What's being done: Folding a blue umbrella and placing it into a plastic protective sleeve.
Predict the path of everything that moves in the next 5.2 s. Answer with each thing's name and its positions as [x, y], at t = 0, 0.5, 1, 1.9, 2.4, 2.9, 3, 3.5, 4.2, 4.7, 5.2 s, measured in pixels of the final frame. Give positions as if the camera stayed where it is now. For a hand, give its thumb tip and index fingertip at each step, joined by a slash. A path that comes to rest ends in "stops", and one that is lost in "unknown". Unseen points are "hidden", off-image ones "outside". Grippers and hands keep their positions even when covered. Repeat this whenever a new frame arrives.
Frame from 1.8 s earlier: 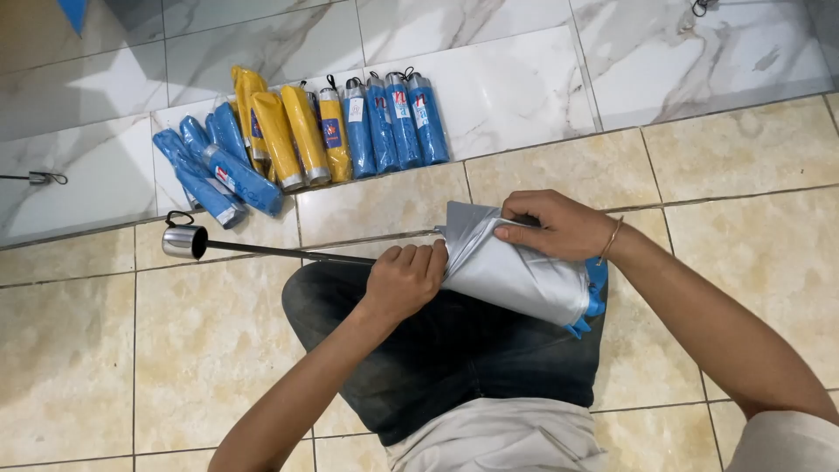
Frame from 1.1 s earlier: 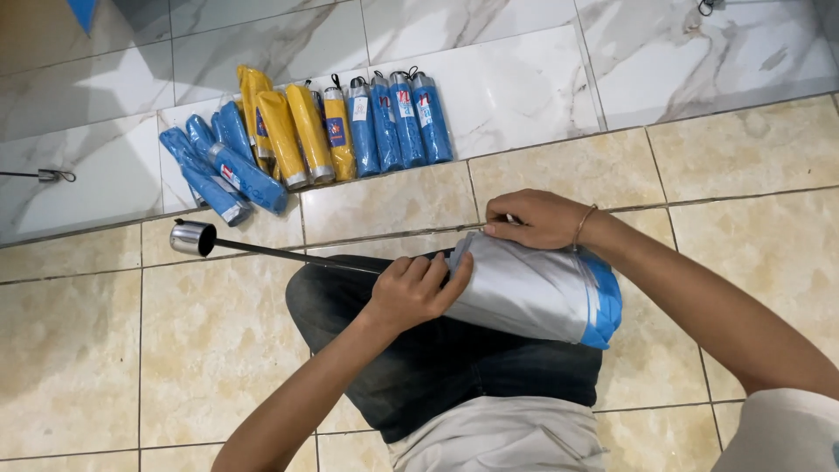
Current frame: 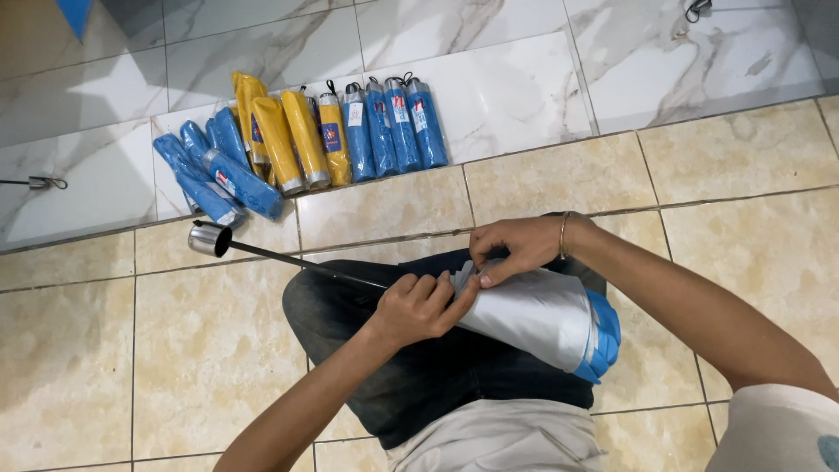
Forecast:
blue and silver folding umbrella: [518, 312] [513, 304] [493, 254] [493, 235] [493, 253] [502, 266] [502, 268] [505, 281] [507, 290] [500, 286] [502, 282]
left hand: [447, 277]/[479, 278] [443, 274]/[469, 274] [422, 248]/[441, 237] [437, 263]/[474, 231] [439, 264]/[473, 245] [449, 276]/[483, 263] [453, 282]/[485, 267] [461, 291]/[489, 280] [453, 293]/[489, 282] [438, 290]/[474, 270] [441, 289]/[473, 267]
right hand: [481, 284]/[491, 275] [474, 259]/[486, 256] [509, 285]/[483, 239] [499, 278]/[495, 229] [483, 242]/[483, 228] [482, 247]/[477, 244] [479, 247]/[472, 247] [478, 260]/[477, 261] [490, 270]/[487, 269] [465, 247]/[464, 243] [479, 271]/[482, 273]

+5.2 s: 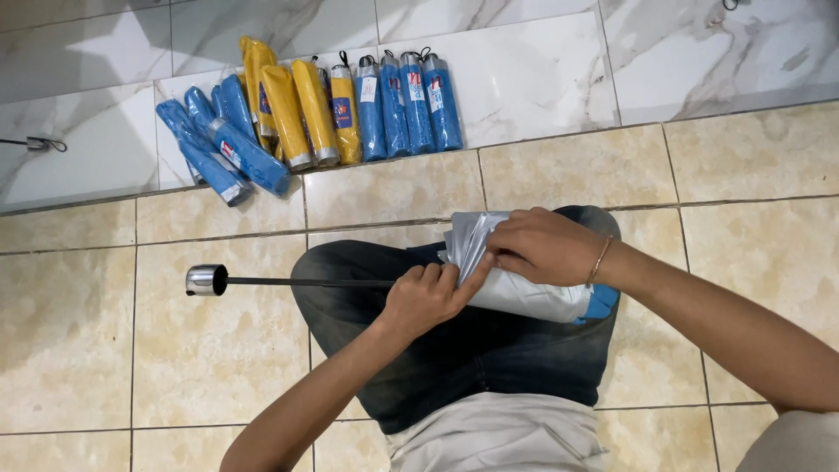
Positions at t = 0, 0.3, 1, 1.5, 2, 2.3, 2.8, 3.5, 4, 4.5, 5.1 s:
blue and silver folding umbrella: [519, 275] [521, 277] [523, 246] [526, 242] [525, 271] [528, 273] [524, 261] [525, 262] [520, 279] [510, 271] [468, 220]
left hand: [454, 279]/[490, 257] [457, 279]/[490, 263] [447, 256]/[482, 229] [464, 274]/[502, 241] [472, 281]/[507, 267] [480, 288]/[512, 278] [464, 278]/[500, 263] [499, 303]/[486, 222] [490, 305]/[489, 252] [466, 272]/[465, 247] [424, 211]/[428, 214]
right hand: [495, 262]/[498, 264] [495, 253]/[501, 255] [526, 250]/[508, 236] [519, 280]/[512, 242] [504, 236]/[515, 234] [489, 230]/[500, 239] [540, 228]/[548, 181] [517, 257]/[505, 246] [519, 280]/[500, 259] [510, 230]/[500, 236] [472, 250]/[465, 260]

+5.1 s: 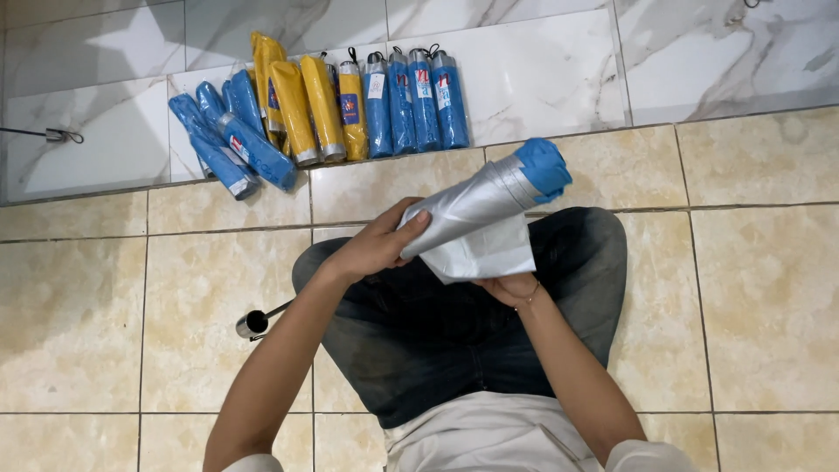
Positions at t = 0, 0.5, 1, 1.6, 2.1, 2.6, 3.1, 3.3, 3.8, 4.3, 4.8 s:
blue and silver folding umbrella: [472, 215] [466, 209] [475, 226] [480, 247] [487, 263] [496, 266] [504, 251] [504, 243] [510, 254] [508, 265] [508, 256]
left hand: [427, 205]/[432, 208] [444, 218]/[416, 197] [460, 246]/[433, 216] [469, 271]/[450, 221] [447, 265]/[456, 240] [496, 309]/[494, 237] [488, 281]/[497, 238] [482, 263]/[486, 228] [483, 252]/[484, 245] [493, 259]/[489, 254] [490, 250]/[485, 246]
right hand: [476, 245]/[469, 256] [492, 252]/[484, 247] [492, 257]/[482, 241] [504, 253]/[506, 254] [500, 259]/[503, 262] [503, 271]/[505, 261] [508, 272]/[511, 270] [505, 284]/[507, 282] [513, 265]/[512, 262] [513, 273]/[516, 272] [509, 264]/[516, 264]

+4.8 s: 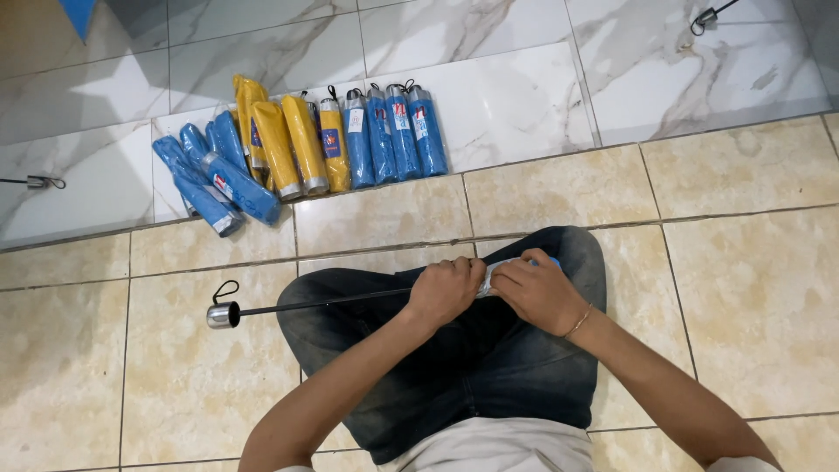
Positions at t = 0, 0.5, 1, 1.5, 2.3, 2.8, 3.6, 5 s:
blue and silver folding umbrella: [488, 279] [485, 283] [484, 280] [492, 288] [504, 216] [467, 163] [436, 156] [420, 235]
left hand: [471, 275]/[466, 271] [472, 277]/[467, 273] [467, 274]/[464, 269] [480, 276]/[475, 274] [489, 228]/[491, 186] [502, 190]/[475, 129] [485, 151]/[469, 116] [459, 242]/[453, 213]
right hand: [489, 287]/[496, 287] [484, 291]/[490, 290] [484, 284]/[490, 285] [488, 291]/[483, 277] [536, 220]/[520, 170] [448, 155]/[447, 111] [292, 118]/[295, 39] [384, 234]/[393, 204]

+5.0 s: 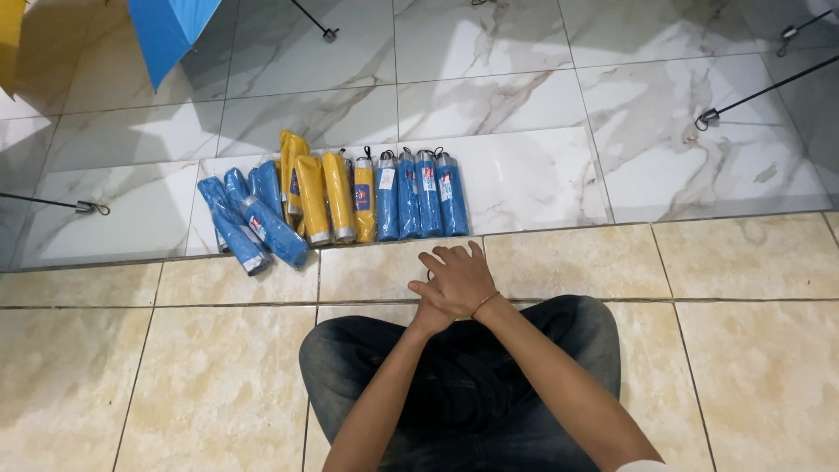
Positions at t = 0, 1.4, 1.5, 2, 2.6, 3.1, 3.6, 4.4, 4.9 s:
blue and silver folding umbrella: [443, 288] [462, 337] [462, 347] [456, 346] [454, 345] [446, 306] [446, 233] [450, 243] [449, 246]
blue fabric umbrella sleeve: [275, 232] [275, 232] [275, 232] [275, 232] [275, 232] [275, 232] [275, 232] [276, 219] [285, 201]
clear plastic sleeve with label: [273, 231] [273, 231] [273, 231] [273, 231] [273, 231] [273, 231] [273, 231] [273, 218] [284, 200]
left hand: [478, 299]/[474, 270] [483, 290]/[446, 246] [480, 293]/[454, 264] [475, 291]/[449, 271] [469, 304]/[454, 281] [479, 281]/[433, 248] [390, 237]/[378, 223] [296, 227]/[285, 265] [304, 233]/[298, 247]
right hand: [412, 285]/[421, 257] [454, 343]/[461, 328] [456, 356]/[455, 338] [457, 361]/[475, 317] [465, 377]/[451, 366] [447, 328]/[454, 302] [462, 269]/[468, 242] [457, 284]/[463, 260] [454, 282]/[462, 260]

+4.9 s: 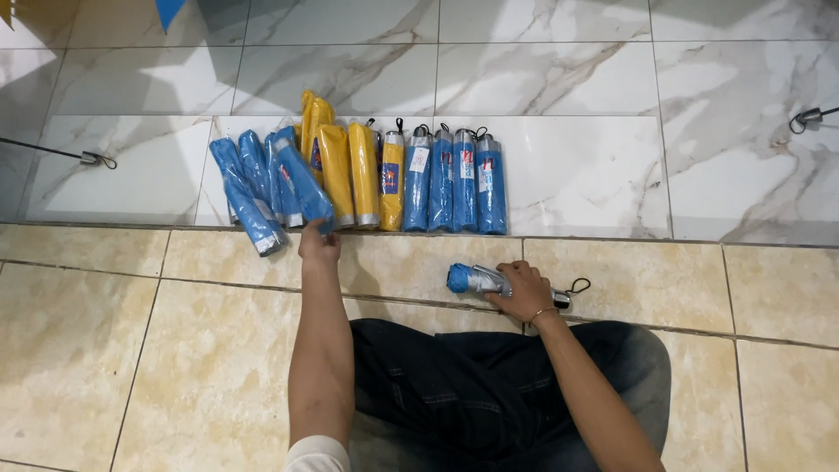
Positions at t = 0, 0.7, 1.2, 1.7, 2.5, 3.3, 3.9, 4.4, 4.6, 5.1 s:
blue and silver folding umbrella: [501, 285] [526, 334] stops
blue fabric umbrella sleeve: [304, 184] [510, 289] [506, 303] [494, 295] [492, 306] [488, 311] [460, 301] [458, 301] [461, 302] [497, 315]
clear plastic sleeve with label: [303, 182] [513, 287] [510, 303] [497, 294] [494, 307] [471, 300] [443, 285] [424, 261] [404, 249] [361, 255]
left hand: [324, 220]/[316, 233] [439, 294]/[449, 264] [439, 285]/[426, 256] [430, 275]/[422, 252] [435, 268]/[429, 245] [388, 249]/[365, 246] [454, 276]/[409, 267] [429, 254]/[386, 250] [417, 247]/[375, 247] [371, 250]/[338, 259]
right hand: [487, 297]/[497, 270] [576, 297]/[580, 279] [548, 320]/[550, 306] [549, 321]/[558, 304] [539, 316]/[565, 304] [539, 316]/[546, 302] [502, 324]/[503, 317] [503, 326]/[500, 322] [503, 327]/[503, 324] [555, 327]/[561, 328]

